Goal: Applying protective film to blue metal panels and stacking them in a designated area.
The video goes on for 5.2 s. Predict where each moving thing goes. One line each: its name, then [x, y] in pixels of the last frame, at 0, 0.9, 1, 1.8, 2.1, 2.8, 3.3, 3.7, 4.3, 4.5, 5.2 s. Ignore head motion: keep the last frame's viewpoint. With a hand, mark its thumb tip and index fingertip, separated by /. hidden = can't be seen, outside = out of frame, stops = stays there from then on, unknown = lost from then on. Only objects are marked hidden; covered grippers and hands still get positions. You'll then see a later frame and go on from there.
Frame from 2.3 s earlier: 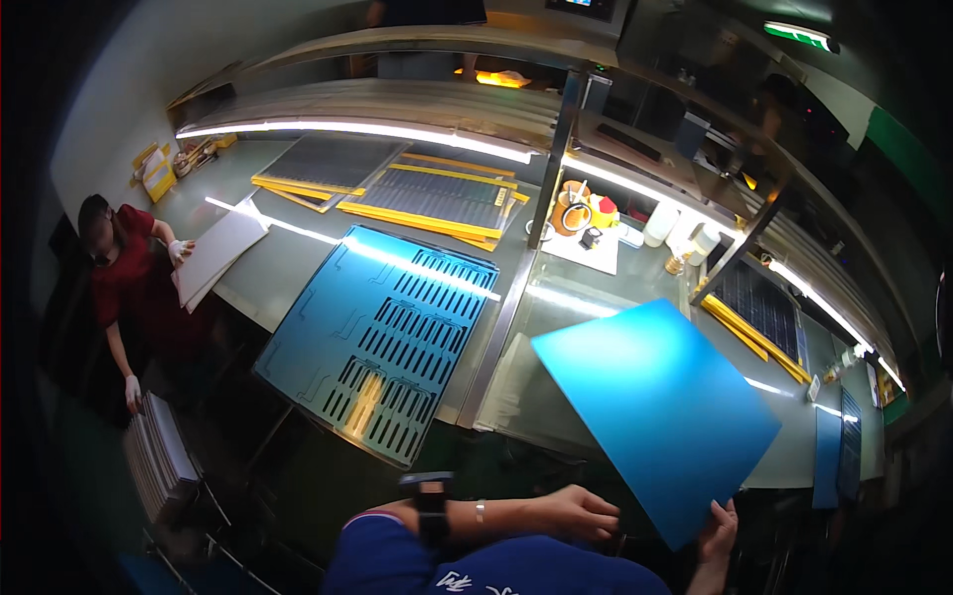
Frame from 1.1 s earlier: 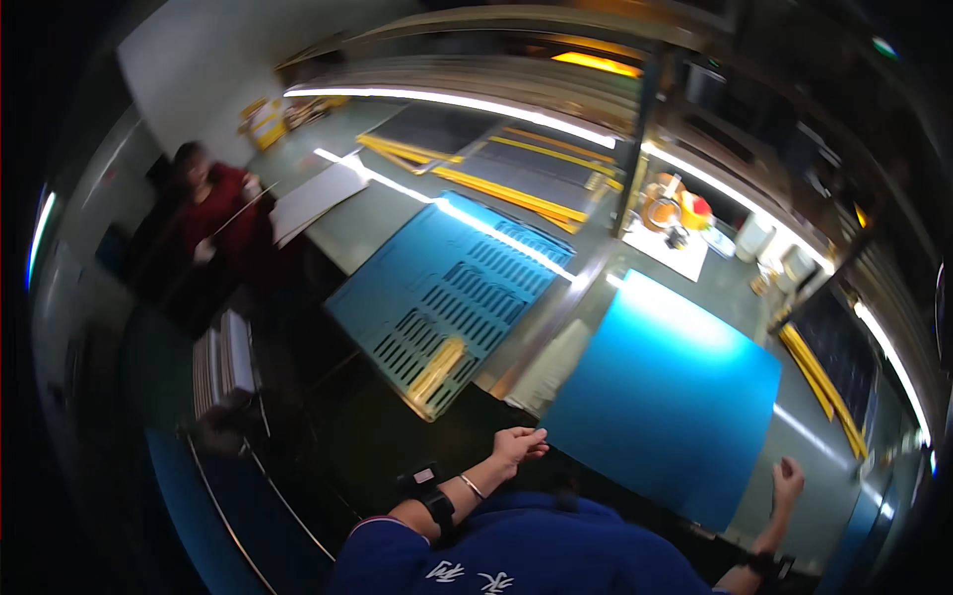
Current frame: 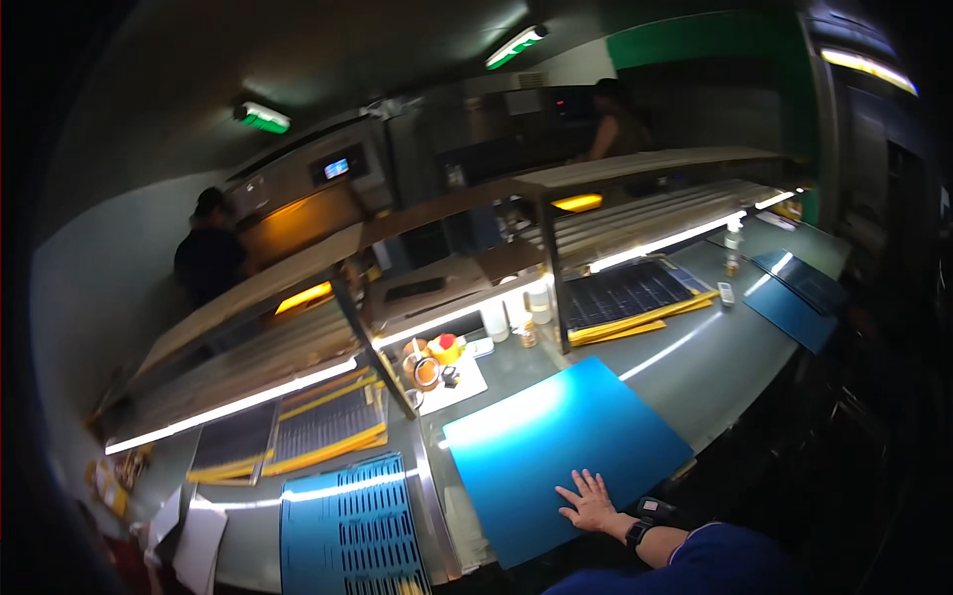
right hand: [562, 509]/[560, 486] [578, 499]/[574, 475] [575, 496]/[571, 473] [428, 558]/[414, 549] [426, 564]/[410, 554] [429, 558]/[421, 551] [431, 561]/[415, 552] [431, 561]/[415, 554] [432, 563]/[416, 557] [429, 564]/[414, 559] [438, 563]/[419, 555]

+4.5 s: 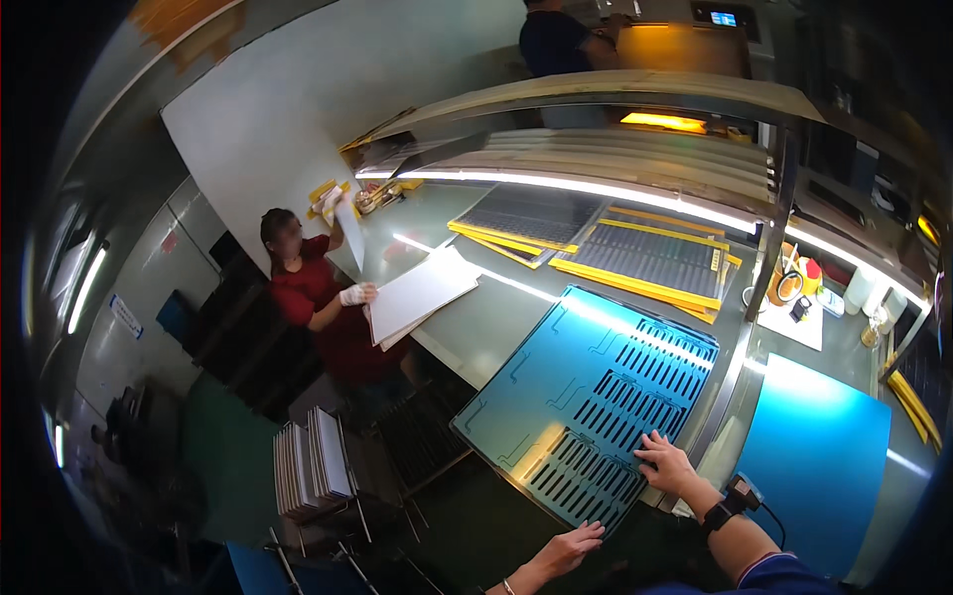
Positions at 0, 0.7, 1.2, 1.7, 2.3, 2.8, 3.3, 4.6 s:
clear film with black pattern: [593, 405] [593, 405] [591, 404] [588, 394] [593, 399] [568, 357] [649, 429] [676, 489]
left hand: [586, 545]/[600, 539] [590, 543]/[600, 538] [594, 541]/[604, 537] [582, 506]/[583, 500] [662, 468]/[661, 450] [652, 446]/[645, 422] [585, 481]/[606, 467] [550, 515]/[549, 500]
right hand: [643, 470]/[636, 454] [650, 475]/[642, 454] [659, 481]/[651, 451] [657, 477]/[644, 457] [648, 423]/[645, 419] [661, 358]/[653, 359] [655, 524]/[645, 507] [776, 525]/[775, 519]

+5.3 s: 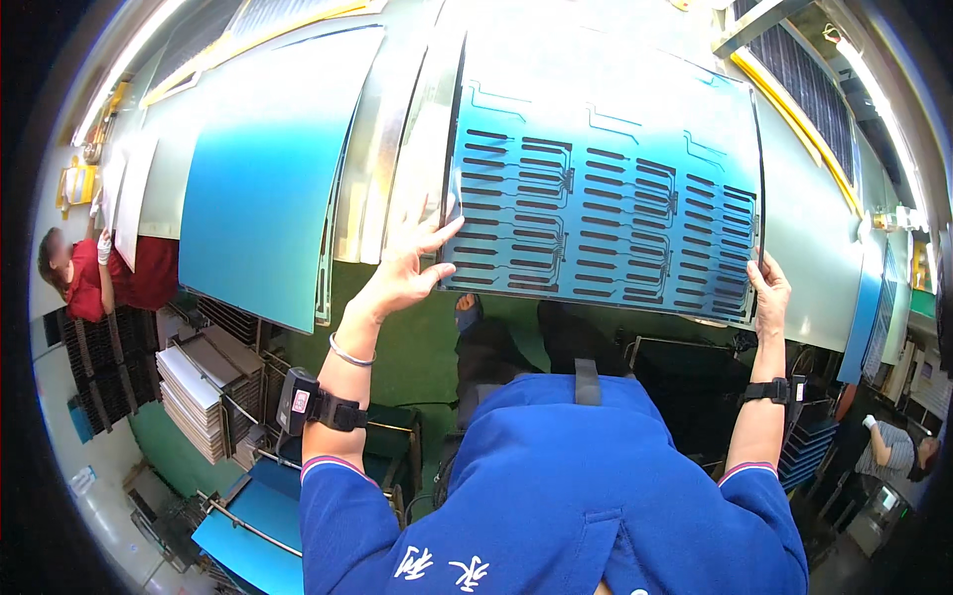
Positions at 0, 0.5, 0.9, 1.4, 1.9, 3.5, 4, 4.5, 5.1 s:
clear film with black pattern: [608, 186] [604, 189] [606, 187] [621, 169] [594, 167] [627, 150] stops
left hand: [451, 269]/[466, 220] [444, 285]/[467, 219] [441, 278]/[468, 216] [432, 292]/[452, 226] unknown
right hand: [750, 265]/[757, 247] [748, 267]/[756, 249] [751, 266]/[757, 248] [742, 139]/[742, 124] [735, 111]/[733, 96] [727, 112]/[741, 101] [723, 224]/[751, 182] unknown

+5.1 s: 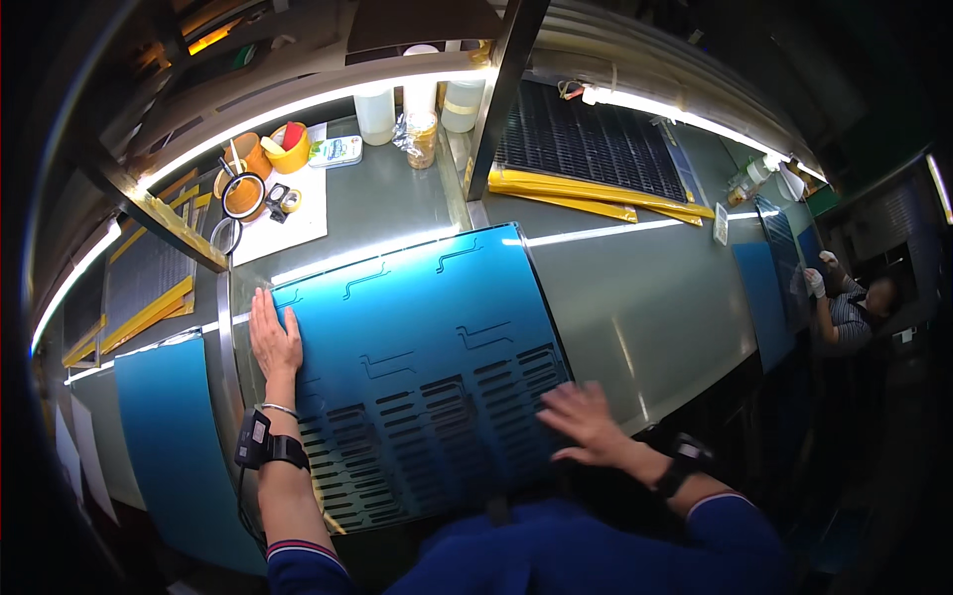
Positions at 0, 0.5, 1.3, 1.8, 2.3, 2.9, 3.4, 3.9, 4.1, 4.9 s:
blue metal panel: [414, 372] [414, 372] [412, 384] [439, 453] [442, 424] [397, 411] [489, 419] stops
clear film with black pattern: [414, 376] [414, 376] [417, 381] [449, 430] hidden hidden hidden hidden hidden hidden
blue metal panel: [176, 446] [176, 446] [176, 446] [176, 446] [176, 446] [176, 446] [190, 450] [210, 449] [209, 452] [233, 505]
left hand: [290, 307]/[266, 287] [299, 328]/[264, 302] [324, 499]/[332, 501] [322, 543]/[329, 532] [352, 528]/[350, 519] [314, 485]/[320, 482] [250, 536]/[226, 526] [212, 551]/[216, 544] [224, 555]/[221, 545] outside
right hand: [555, 457]/[544, 414] [524, 264]/[543, 233] [521, 458]/[530, 429] [536, 524]/[515, 523] [510, 428]/[522, 350] [488, 473]/[488, 431] [483, 469]/[485, 444] [451, 512]/[443, 493] [442, 522]/[431, 507] [504, 499]/[385, 520]

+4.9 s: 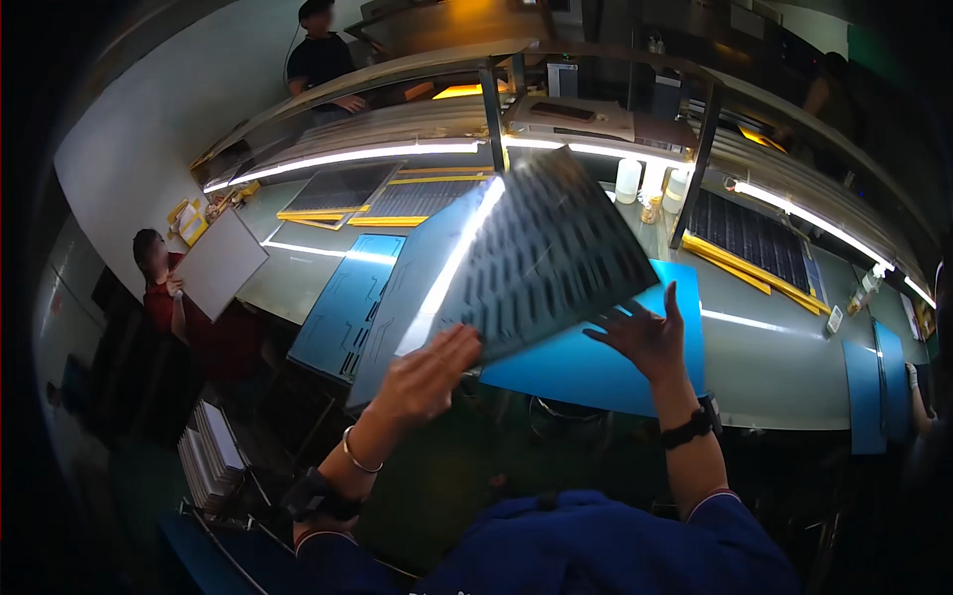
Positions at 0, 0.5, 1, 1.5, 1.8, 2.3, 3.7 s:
blue metal panel: [499, 268] [506, 345] [512, 343] [511, 346] [507, 348] [507, 347] [821, 551]
clear film with black pattern: [503, 268] [512, 344] [518, 342] [518, 345] [514, 347] [514, 347] [517, 331]
left hand: [443, 362]/[464, 343] [447, 425]/[469, 413] [565, 440]/[543, 426] [532, 477]/[549, 435] [512, 490]/[532, 463] [509, 467]/[515, 452] [429, 329]/[430, 330]
right hand: [674, 283]/[609, 285] [589, 383]/[586, 379] [569, 388]/[555, 391] [587, 374]/[555, 379] [589, 374]/[554, 382] [583, 384]/[552, 388] unknown

